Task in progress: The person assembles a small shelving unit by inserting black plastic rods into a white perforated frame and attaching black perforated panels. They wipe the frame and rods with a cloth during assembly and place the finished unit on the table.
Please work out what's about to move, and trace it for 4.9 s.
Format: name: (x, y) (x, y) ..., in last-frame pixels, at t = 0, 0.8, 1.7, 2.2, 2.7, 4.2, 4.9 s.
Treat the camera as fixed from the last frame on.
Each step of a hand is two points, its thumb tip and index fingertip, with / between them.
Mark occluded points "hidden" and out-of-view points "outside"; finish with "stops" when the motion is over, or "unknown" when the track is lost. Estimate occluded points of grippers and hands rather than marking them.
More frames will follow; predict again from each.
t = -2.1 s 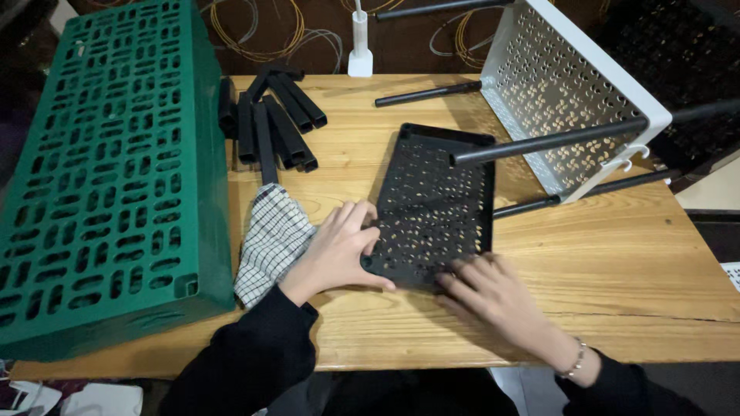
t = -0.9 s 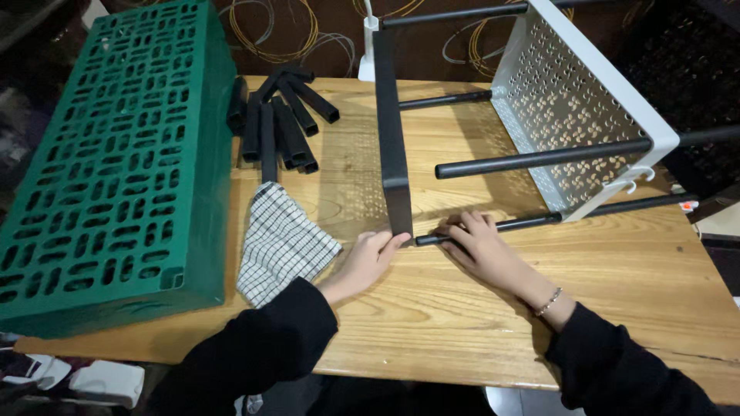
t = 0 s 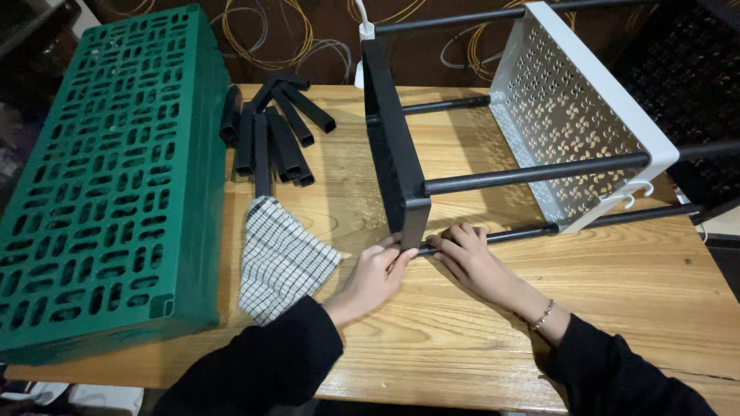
shelving frame with white tray and black rods: (576, 120) (585, 116) (582, 121) (581, 126) (580, 127) (587, 120) (595, 121)
left hand: (414, 253)/(407, 255) (415, 255)/(403, 260) (433, 245)/(423, 204) (437, 235)/(443, 187) (432, 236)/(447, 197) (414, 270)/(432, 194) (418, 271)/(430, 205)
right hand: (435, 260)/(431, 246) (549, 238)/(561, 245) (481, 243)/(491, 224) (444, 221)/(445, 189) (444, 220)/(452, 201) (423, 247)/(437, 207) (416, 247)/(436, 205)

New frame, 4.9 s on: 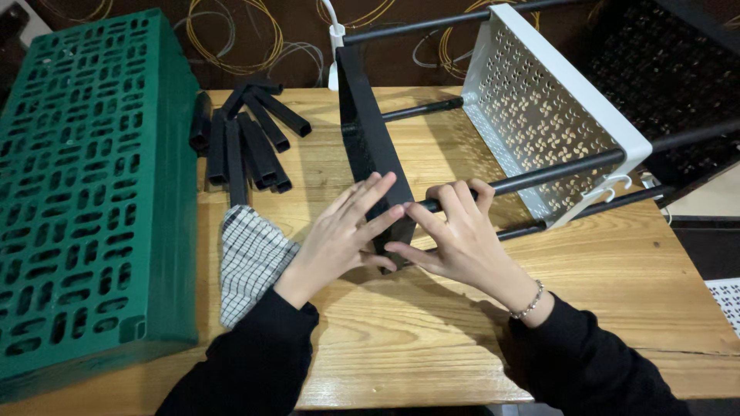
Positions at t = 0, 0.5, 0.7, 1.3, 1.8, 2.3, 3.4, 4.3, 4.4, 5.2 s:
black perforated shelf tray: (370, 150) (370, 153) (370, 153) (370, 153) (370, 153) (370, 153) (360, 152) (370, 154) (369, 153) (392, 176)
left hand: (394, 273)/(400, 207) (461, 297)/(480, 286) (500, 265)/(518, 237) (515, 243)/(526, 229) (520, 245)/(531, 226) (519, 237)/(536, 218) (379, 215)/(395, 194) (386, 268)/(378, 254) (386, 267)/(378, 257) (421, 304)/(413, 291)
right hand: (390, 250)/(407, 207) (568, 229)/(582, 213) (554, 236)/(559, 206) (543, 236)/(552, 210) (538, 239)/(548, 210) (535, 237)/(545, 208) (417, 209)/(427, 188) (420, 266)/(416, 247) (420, 267)/(415, 247) (456, 279)/(456, 264)

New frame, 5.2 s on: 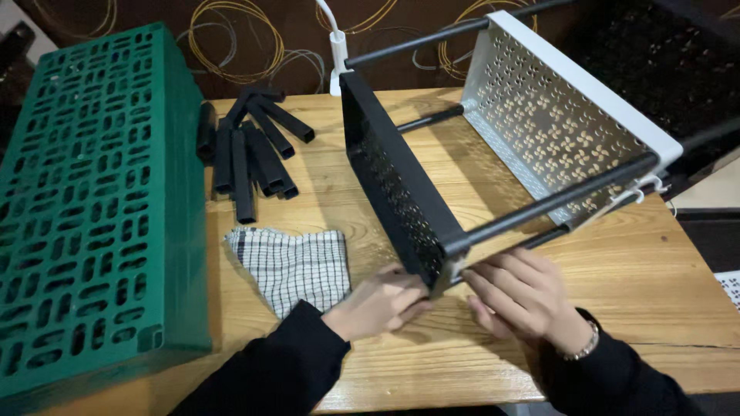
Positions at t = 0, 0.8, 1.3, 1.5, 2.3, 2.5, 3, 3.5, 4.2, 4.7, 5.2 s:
black perforated shelf tray: (401, 185) (456, 239) (517, 261) (560, 297) (604, 327) (599, 322) (601, 322) (596, 312) (600, 314) (598, 315) (595, 309)
shelving frame with white tray and black rods: (561, 125) (603, 145) (624, 151) (640, 160) (643, 157) (642, 159) (655, 160) (652, 155) stops
left hand: (432, 311)/(424, 299) (383, 162)/(379, 110) (410, 176)/(417, 155) (435, 209)/(440, 187) (454, 240)/(464, 200) (453, 240)/(461, 200) (460, 253)/(480, 183) (476, 236)/(475, 187) (466, 216)/(473, 178) (440, 281)/(436, 243) (438, 272)/(430, 241)
right hand: (468, 287)/(467, 272) (543, 310)/(555, 297) (475, 292)/(492, 248) (470, 260)/(486, 215) (478, 250)/(489, 219) (478, 247)/(489, 217) (480, 238)/(491, 210) (478, 238)/(488, 207) (482, 238)/(487, 203) (482, 234)/(488, 203) (481, 231)/(486, 199)

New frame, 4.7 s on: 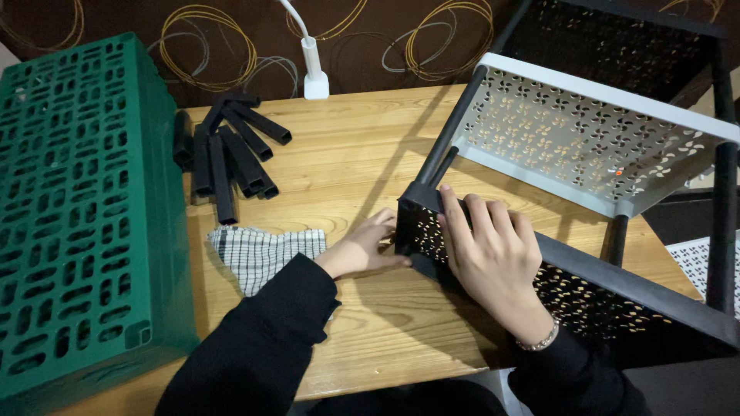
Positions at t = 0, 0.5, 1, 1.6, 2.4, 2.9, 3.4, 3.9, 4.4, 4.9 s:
black perforated shelf tray: (557, 287) (555, 281) (438, 233) (400, 215) (352, 187) (339, 222) (343, 227) (331, 237) (337, 237) (338, 239)
shelving frame with white tray and black rods: (590, 136) (590, 136) (551, 132) (542, 131) (518, 139) (523, 161) stops
left hand: (412, 266)/(408, 230) (411, 258)/(402, 229) (353, 203)/(323, 167) (417, 228)/(408, 187) (414, 261)/(390, 223) (322, 283)/(315, 242) (307, 183)/(300, 156) (316, 185)/(299, 159) (322, 191)/(300, 164) (317, 189)/(292, 156)
right hand: (445, 213)/(449, 183) (444, 210)/(446, 179) (504, 355)/(494, 334) (472, 294)/(481, 269) (416, 284)/(410, 263) (392, 253)/(381, 239) (340, 176)/(337, 166) (332, 179)/(321, 166) (332, 187)/(328, 166) (333, 189)/(328, 167)

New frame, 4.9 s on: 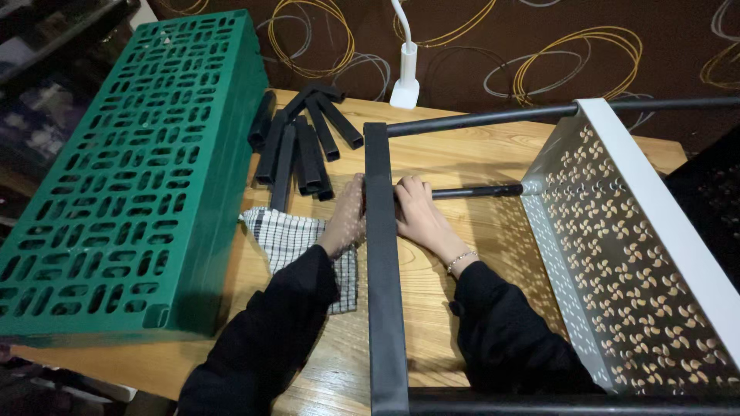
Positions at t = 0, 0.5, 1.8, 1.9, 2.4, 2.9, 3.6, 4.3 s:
black perforated shelf tray: (384, 266) (381, 259) (384, 267) (376, 275) (369, 297) (363, 285) (372, 292) (370, 298)
shelving frame with white tray and black rods: (629, 252) (628, 248) (629, 263) (629, 274) (626, 293) (611, 279) (625, 302) (622, 307)
left hand: (377, 209)/(361, 170) (375, 212)/(367, 176) (356, 210)/(355, 203) (345, 217)/(341, 213) (345, 170)/(344, 131) (349, 169)/(346, 137) (347, 167)/(348, 138) (352, 166)/(359, 149)
right hand: (393, 215)/(394, 192) (396, 209)/(398, 190) (400, 220)/(392, 208) (390, 222)/(389, 214) (393, 166)/(400, 151) (384, 164)/(392, 147) (383, 170)/(397, 154) (375, 173)/(396, 154)

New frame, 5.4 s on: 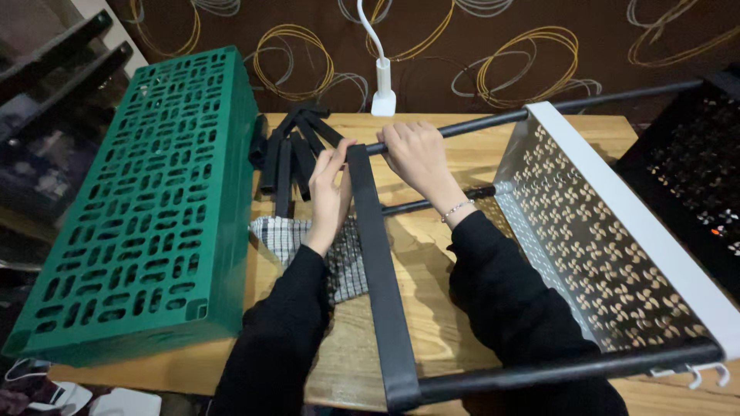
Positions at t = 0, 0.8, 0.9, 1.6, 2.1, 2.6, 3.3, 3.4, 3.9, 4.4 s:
black perforated shelf tray: (378, 272) (382, 272) (380, 261) (382, 184) (379, 172) (382, 172) (389, 173) (391, 172) (392, 172) (379, 161)
shelving frame with white tray and black rods: (601, 237) (604, 252) (600, 243) (567, 181) (554, 164) (553, 166) (562, 165) (565, 163) (569, 164) (558, 164)
left hand: (347, 164)/(351, 142) (438, 408)/(409, 335) (431, 390)/(407, 324) (409, 251)/(404, 222) (406, 239)/(400, 213) (407, 234)/(397, 204) (391, 278)/(388, 260) (392, 277)/(386, 262) (395, 274)/(384, 269) (378, 259)/(360, 263)
right hand: (382, 139)/(391, 140) (466, 396)/(474, 383) (464, 384)/(478, 371) (428, 244)/(450, 226) (421, 241)/(457, 234) (419, 233)/(450, 223) (414, 278)/(426, 272) (415, 276)/(428, 272) (416, 273)/(430, 271) (451, 290)/(452, 281)

